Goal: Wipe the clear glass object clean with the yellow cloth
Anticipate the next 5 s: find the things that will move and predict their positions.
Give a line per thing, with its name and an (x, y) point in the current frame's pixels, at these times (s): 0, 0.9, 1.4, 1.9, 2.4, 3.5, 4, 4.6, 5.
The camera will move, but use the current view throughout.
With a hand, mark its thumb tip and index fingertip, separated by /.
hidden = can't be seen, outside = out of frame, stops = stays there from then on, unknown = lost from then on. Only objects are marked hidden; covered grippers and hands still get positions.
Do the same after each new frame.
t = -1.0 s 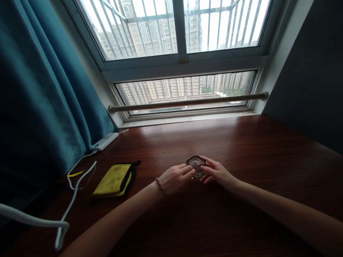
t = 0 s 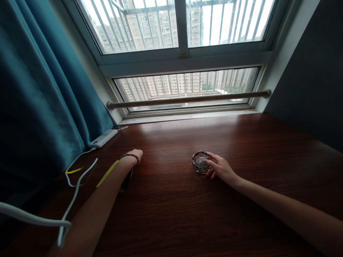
clear glass ashtray: (201, 162) (201, 164) (203, 164) (193, 146) (196, 148) (199, 154) (199, 152) (198, 151) (200, 154)
yellow and grey cloth: (114, 175) (203, 138) (216, 138) (213, 143) (207, 146) (209, 150) (210, 147) (208, 150) (212, 150)
left hand: (144, 158)/(143, 157) (198, 133)/(197, 128) (199, 162)/(196, 161) (194, 151)/(190, 149) (201, 153)/(194, 154) (197, 155)/(199, 149) (203, 165)/(197, 148) (203, 164)/(199, 146) (204, 169)/(201, 148)
right hand: (206, 160)/(204, 154) (207, 153)/(213, 134) (219, 147)/(219, 140) (218, 146)/(214, 148) (213, 149)/(207, 149) (210, 156)/(207, 153) (210, 155)/(208, 152) (207, 159)/(207, 145) (210, 155)/(206, 151)

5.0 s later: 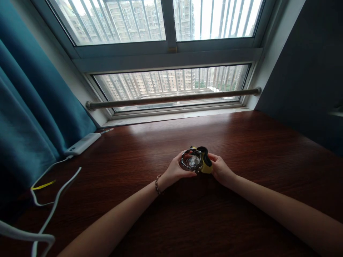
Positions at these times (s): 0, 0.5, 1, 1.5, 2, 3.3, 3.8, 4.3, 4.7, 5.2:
clear glass ashtray: (191, 160) (192, 156) (192, 160) (191, 160) (190, 160) (189, 163) (188, 168) (190, 178) (189, 163) (184, 161)
yellow and grey cloth: (204, 160) (204, 160) (206, 162) (205, 161) (204, 161) (204, 162) (202, 165) (198, 166) (206, 160) (196, 160)
left hand: (196, 176)/(193, 152) (192, 162)/(192, 149) (191, 172)/(194, 154) (183, 158)/(193, 153) (181, 150)/(196, 159) (181, 153)/(197, 163) (184, 155)/(192, 174) (188, 161)/(188, 186) (181, 152)/(193, 160) (186, 160)/(188, 152)
right hand: (202, 160)/(198, 155) (202, 161)/(203, 152) (203, 158)/(201, 154) (205, 157)/(201, 155) (204, 159)/(201, 158) (200, 166)/(199, 158) (199, 172)/(196, 165) (198, 170)/(195, 168) (206, 153)/(203, 153) (199, 167)/(194, 161)

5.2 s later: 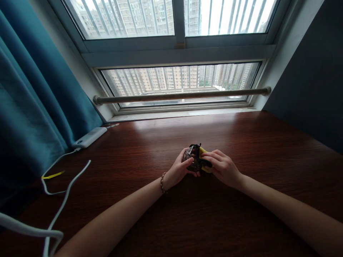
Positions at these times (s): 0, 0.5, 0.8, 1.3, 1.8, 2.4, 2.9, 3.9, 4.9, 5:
clear glass ashtray: (191, 159) (197, 160) (197, 159) (194, 159) (192, 164) (191, 165) (190, 167) (193, 154) (190, 157) (190, 157)
yellow and grey cloth: (203, 158) (207, 167) (209, 165) (211, 161) (208, 167) (207, 167) (205, 175) (206, 166) stops
left hand: (193, 158)/(195, 151) (206, 175)/(191, 150) (204, 172)/(192, 149) (196, 162)/(197, 149) (191, 152)/(200, 168) (190, 151)/(194, 174) (191, 154)/(199, 170) (190, 154)/(187, 150) (183, 149)/(198, 155) (182, 147)/(199, 156)
right hand: (207, 166)/(201, 160) (211, 159)/(205, 168) (214, 154)/(206, 162) (207, 177)/(199, 173) (203, 180)/(194, 165) (200, 181)/(197, 162) (205, 190)/(194, 176) (212, 154)/(204, 154) (208, 175)/(200, 163) (208, 175)/(201, 162)

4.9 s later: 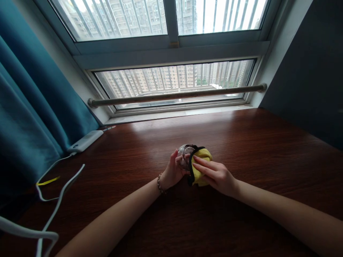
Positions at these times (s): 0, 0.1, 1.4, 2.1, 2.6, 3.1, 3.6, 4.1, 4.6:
clear glass ashtray: (185, 157) (185, 157) (189, 157) (189, 158) (191, 154) (186, 157) (189, 173) (183, 158) (187, 159)
yellow and grey cloth: (200, 165) (201, 165) (201, 165) (203, 165) (204, 165) (205, 159) (201, 159) (199, 162) (200, 165)
left hand: (178, 150)/(194, 155) (177, 148)/(194, 157) (200, 171)/(185, 148) (196, 174)/(188, 150) (188, 157)/(191, 150) (176, 148)/(193, 158) (187, 154)/(197, 176) (175, 147)/(190, 158) (185, 155)/(195, 153)
right hand: (203, 175)/(194, 163) (203, 175)/(195, 162) (202, 164)/(199, 164) (201, 166)/(201, 159) (203, 162)/(204, 159) (211, 159)/(204, 154) (207, 171)/(197, 159) (205, 173)/(194, 163) (203, 177)/(193, 162)

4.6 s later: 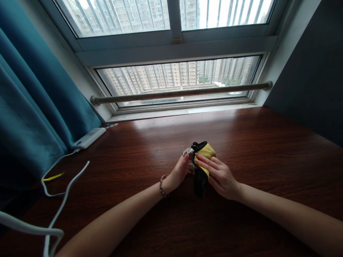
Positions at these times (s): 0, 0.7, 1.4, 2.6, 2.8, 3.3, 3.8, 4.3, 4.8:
clear glass ashtray: (189, 158) (196, 172) (203, 173) (192, 166) (192, 168) (184, 158) (191, 165) (197, 168) (189, 159)
yellow and grey cloth: (203, 164) (206, 168) (211, 173) (206, 161) (199, 154) (199, 154) (200, 153) (203, 156) (204, 158)
left hand: (188, 154)/(198, 152) (205, 185)/(200, 156) (201, 181)/(203, 171) (189, 153)/(201, 168) (190, 152)/(199, 170) (184, 149)/(197, 156) (190, 153)/(201, 157) (197, 164)/(201, 155) (180, 147)/(195, 155)
right hand: (206, 176)/(196, 161) (208, 164)/(201, 152) (208, 159)/(207, 170) (213, 160)/(210, 147) (206, 176)/(197, 159) (204, 176)/(193, 163) (205, 171)/(195, 159) (208, 156)/(200, 154) (210, 155)/(204, 159)

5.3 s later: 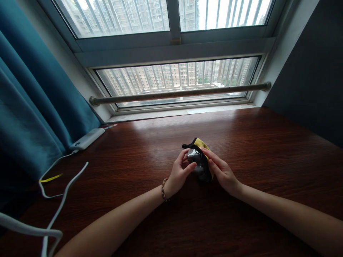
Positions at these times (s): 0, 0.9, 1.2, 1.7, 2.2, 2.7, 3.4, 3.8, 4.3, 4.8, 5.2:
clear glass ashtray: (195, 162) (196, 158) (196, 157) (189, 154) (189, 160) (190, 160) (192, 160) (189, 153) (200, 166) (196, 161) (184, 155)
yellow and grey cloth: (203, 156) (203, 167) (201, 172) (209, 150) (200, 164) (199, 163) (202, 161) (208, 156) (206, 157) (209, 172) (210, 158)
left hand: (196, 163)/(193, 151) (201, 170)/(187, 144) (201, 171)/(190, 146) (199, 165)/(183, 144) (201, 171)/(191, 148) (198, 166)/(194, 148) (201, 171)/(194, 147) (199, 168)/(183, 144) (206, 182)/(200, 153) (196, 171)/(194, 150) (172, 146)/(193, 155)
right hand: (209, 162)/(202, 150) (205, 164)/(201, 156) (204, 164)/(199, 158) (217, 146)/(215, 143) (201, 173)/(200, 170) (203, 168)/(192, 163) (207, 162)/(205, 171) (218, 149)/(208, 157) (204, 164)/(203, 164) (210, 159)/(210, 169) (220, 152)/(215, 160)

